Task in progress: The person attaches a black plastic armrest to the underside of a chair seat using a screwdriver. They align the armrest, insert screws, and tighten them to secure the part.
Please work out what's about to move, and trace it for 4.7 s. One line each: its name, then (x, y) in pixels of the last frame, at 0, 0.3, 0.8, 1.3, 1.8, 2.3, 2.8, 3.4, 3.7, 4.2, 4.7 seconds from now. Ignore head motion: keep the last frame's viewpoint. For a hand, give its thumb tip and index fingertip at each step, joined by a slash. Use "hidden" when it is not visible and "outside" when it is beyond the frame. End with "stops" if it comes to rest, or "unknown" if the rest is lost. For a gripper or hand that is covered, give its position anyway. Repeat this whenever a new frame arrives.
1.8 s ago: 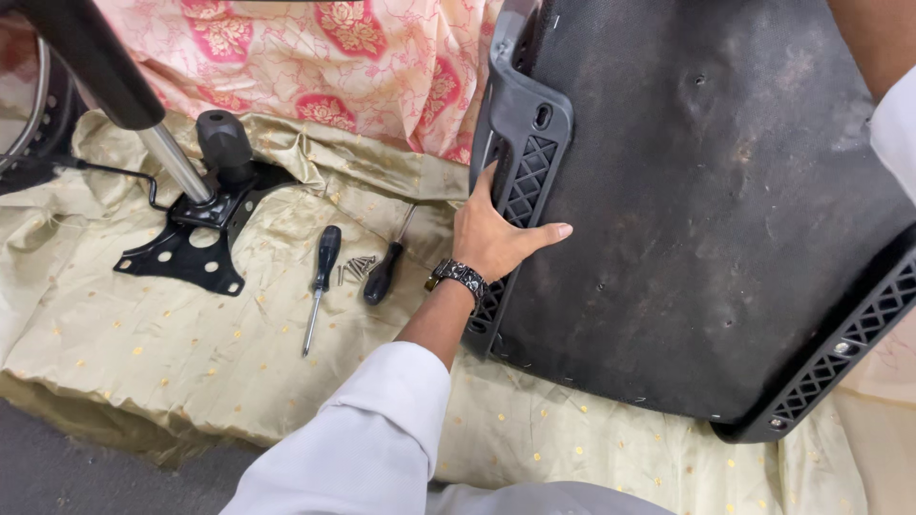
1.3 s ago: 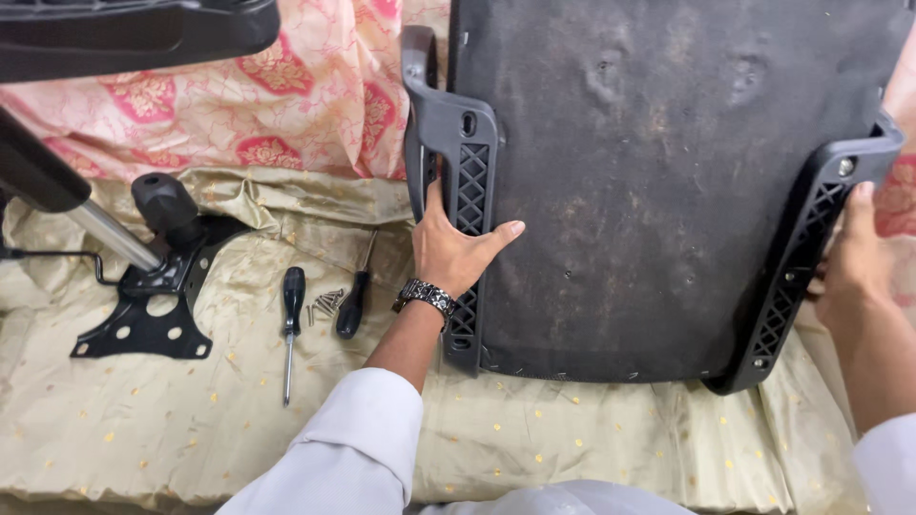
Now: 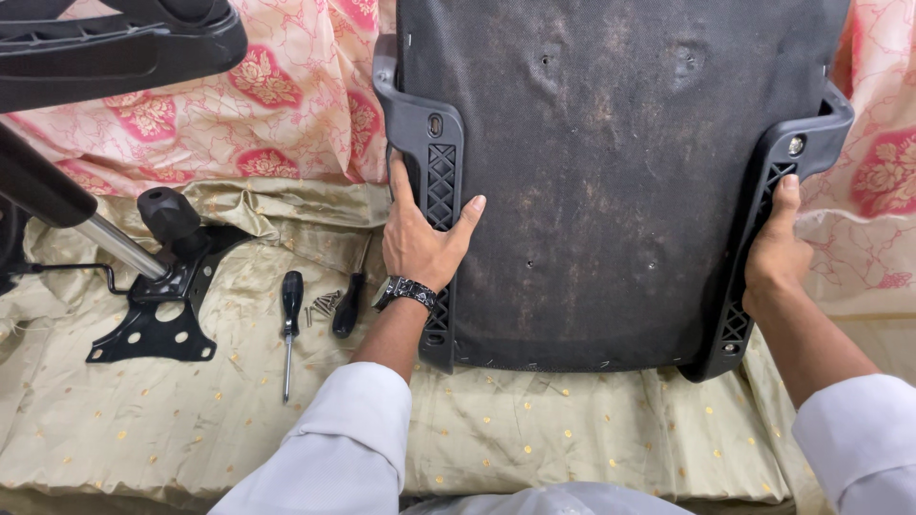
black chair seat: (601, 150) (602, 149) (600, 152) (604, 156) (612, 163) (609, 166) (609, 161) (611, 159) (609, 162) (607, 154) (629, 135)
black plastic lattice armrest: (437, 229) (433, 226) (434, 228) (440, 227) (442, 216) (445, 222) (438, 223) (438, 229) (436, 240) (442, 237) (448, 214)
left hand: (480, 201)/(388, 149) (476, 198)/(391, 147) (476, 198)/(388, 147) (484, 187)/(410, 186) (490, 172)/(410, 168) (491, 172)/(402, 159) (485, 174)/(401, 160) (469, 169)/(425, 189) (460, 170)/(436, 188) (469, 162)/(432, 175) (479, 130)/(447, 141)
right hand: (792, 182)/(779, 240) (793, 182)/(776, 238) (768, 213)/(748, 241) (770, 215)/(750, 255) (777, 217)/(753, 258) (777, 213)/(757, 255) (771, 220)/(763, 258) (456, 305)/(488, 274) (417, 308)/(477, 275) (417, 300)/(464, 270) (421, 275)/(469, 239)

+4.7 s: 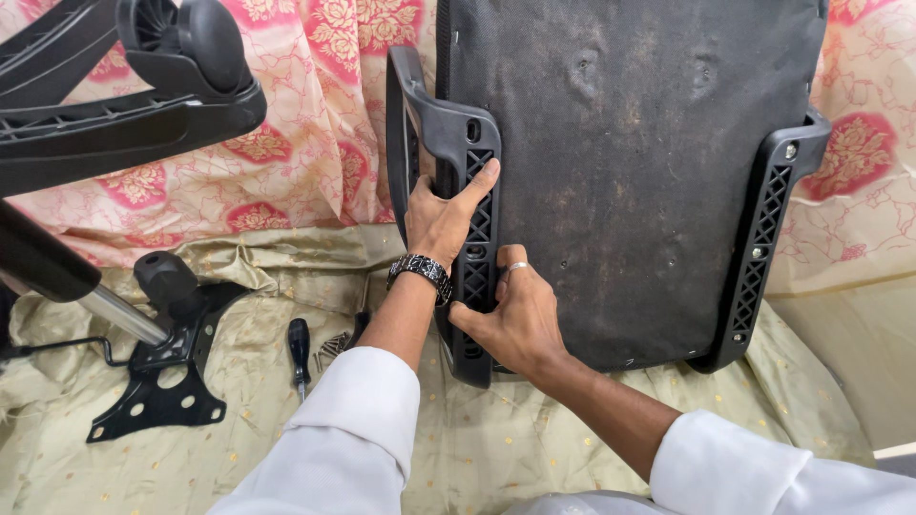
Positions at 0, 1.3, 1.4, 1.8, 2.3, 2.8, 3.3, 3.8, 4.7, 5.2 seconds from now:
black chair seat: (633, 157) (646, 212) (642, 228) (646, 290) (653, 283) (665, 288) (648, 285) (639, 284) (666, 297) (669, 292)
black plastic lattice armrest: (474, 249) (512, 311) (511, 327) (496, 353) (500, 327) (498, 321) (508, 329) (496, 322) (510, 333) (501, 331)
left hand: (496, 169)/(458, 182) (531, 211)/(495, 219) (530, 226)/(494, 235) (514, 264)/(493, 271) (514, 260)/(505, 261) (507, 256)/(497, 267) (501, 255)/(473, 270) (490, 251)/(456, 277) (511, 323)/(487, 309) (505, 323)/(487, 310)
right hand: (457, 310)/(496, 270) (751, 216)/(761, 239) (749, 219)/(763, 241) (756, 247)/(782, 271) (763, 243)/(785, 274) (656, 412)/(636, 321) outside outside/(544, 505) outside/(553, 512) (601, 394)/(578, 348)

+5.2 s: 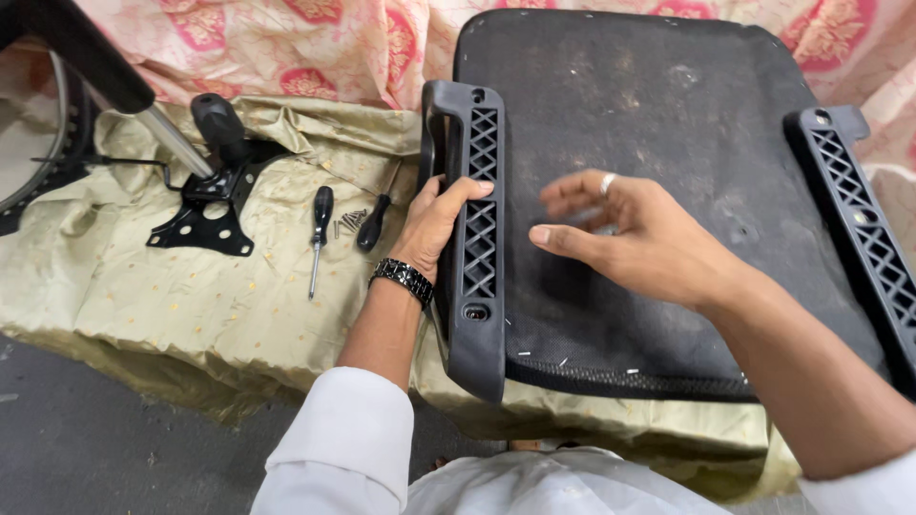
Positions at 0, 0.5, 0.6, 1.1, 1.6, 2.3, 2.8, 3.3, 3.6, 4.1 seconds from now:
black chair seat: (658, 186) (631, 156) (632, 153) (624, 150) (630, 155) stops
left hand: (481, 185)/(476, 179) (470, 183)/(464, 171) (474, 186)/(465, 171) (478, 173)/(466, 171) (479, 176)/(465, 169) (449, 175)/(459, 185) (459, 182)/(465, 175) (460, 184)/(467, 175) (457, 186)/(466, 177) (466, 193)/(473, 173)
right hand: (538, 251)/(540, 216) (488, 192)/(489, 132) (492, 194)/(496, 131) (486, 189)/(497, 111) (490, 214)/(500, 105) (496, 208)/(498, 103) stops

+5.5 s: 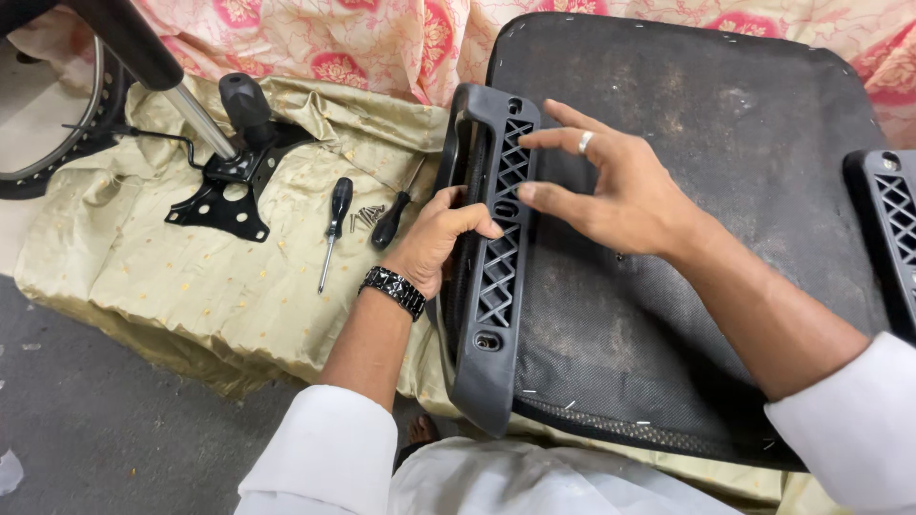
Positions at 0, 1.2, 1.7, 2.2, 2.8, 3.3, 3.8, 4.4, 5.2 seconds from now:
black plastic lattice armrest: (505, 212) (493, 207) (495, 212) (482, 208) (486, 209) stops
small metal screw: hidden hidden hidden hidden hidden (439, 320) (454, 332) (465, 338) hidden
left hand: (490, 225)/(491, 197) (480, 223)/(429, 170) (477, 226)/(453, 190) (339, 221)/(343, 220) (346, 192)/(342, 184) (437, 326)/(436, 299) (448, 343)/(449, 323) (462, 352)/(465, 333) (477, 354)/(476, 344)
right hand: (529, 196)/(527, 140) (518, 217)/(460, 207) (515, 217)/(475, 220) (498, 220)/(469, 218) (503, 215)/(472, 220) (500, 228)/(476, 227) (503, 229)/(483, 226) stops

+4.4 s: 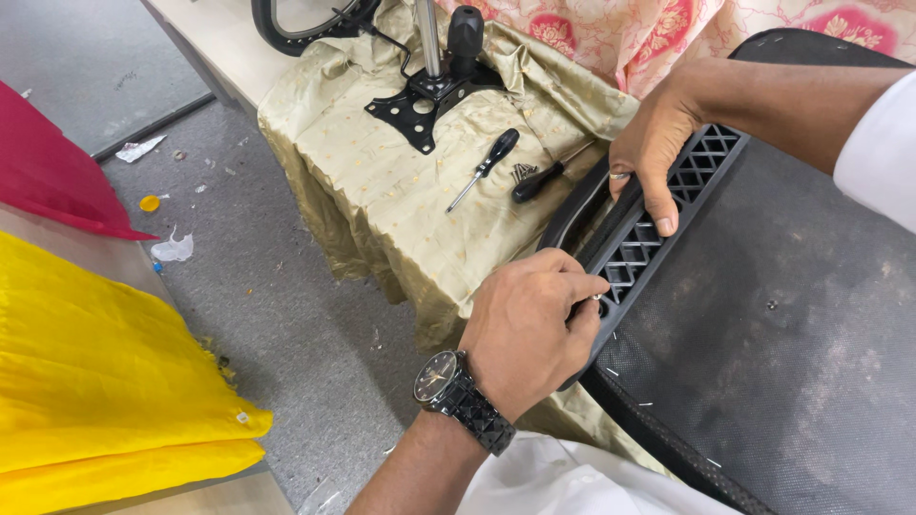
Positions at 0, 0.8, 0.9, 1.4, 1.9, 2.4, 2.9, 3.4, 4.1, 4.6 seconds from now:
left hand: (594, 304)/(604, 290) (606, 314)/(607, 306) (607, 315)/(607, 308) (601, 319)/(609, 298) (603, 318)/(608, 295) (621, 358)/(569, 259) (609, 343)/(564, 269) (601, 317)/(595, 282) (613, 339)/(592, 276) (611, 331)/(591, 278)

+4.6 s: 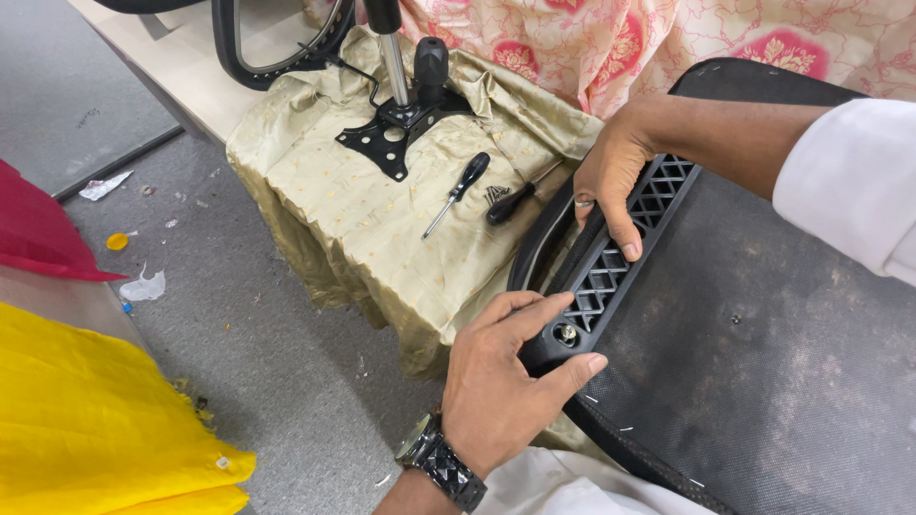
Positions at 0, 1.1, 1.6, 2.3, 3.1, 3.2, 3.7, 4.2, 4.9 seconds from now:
left hand: (586, 357)/(563, 305) (576, 346)/(564, 322) (574, 347)/(558, 331) (584, 349)/(550, 321) (571, 345)/(562, 328) (579, 349)/(560, 321) (577, 349)/(564, 315) (579, 346)/(567, 315) (581, 343)/(559, 320)

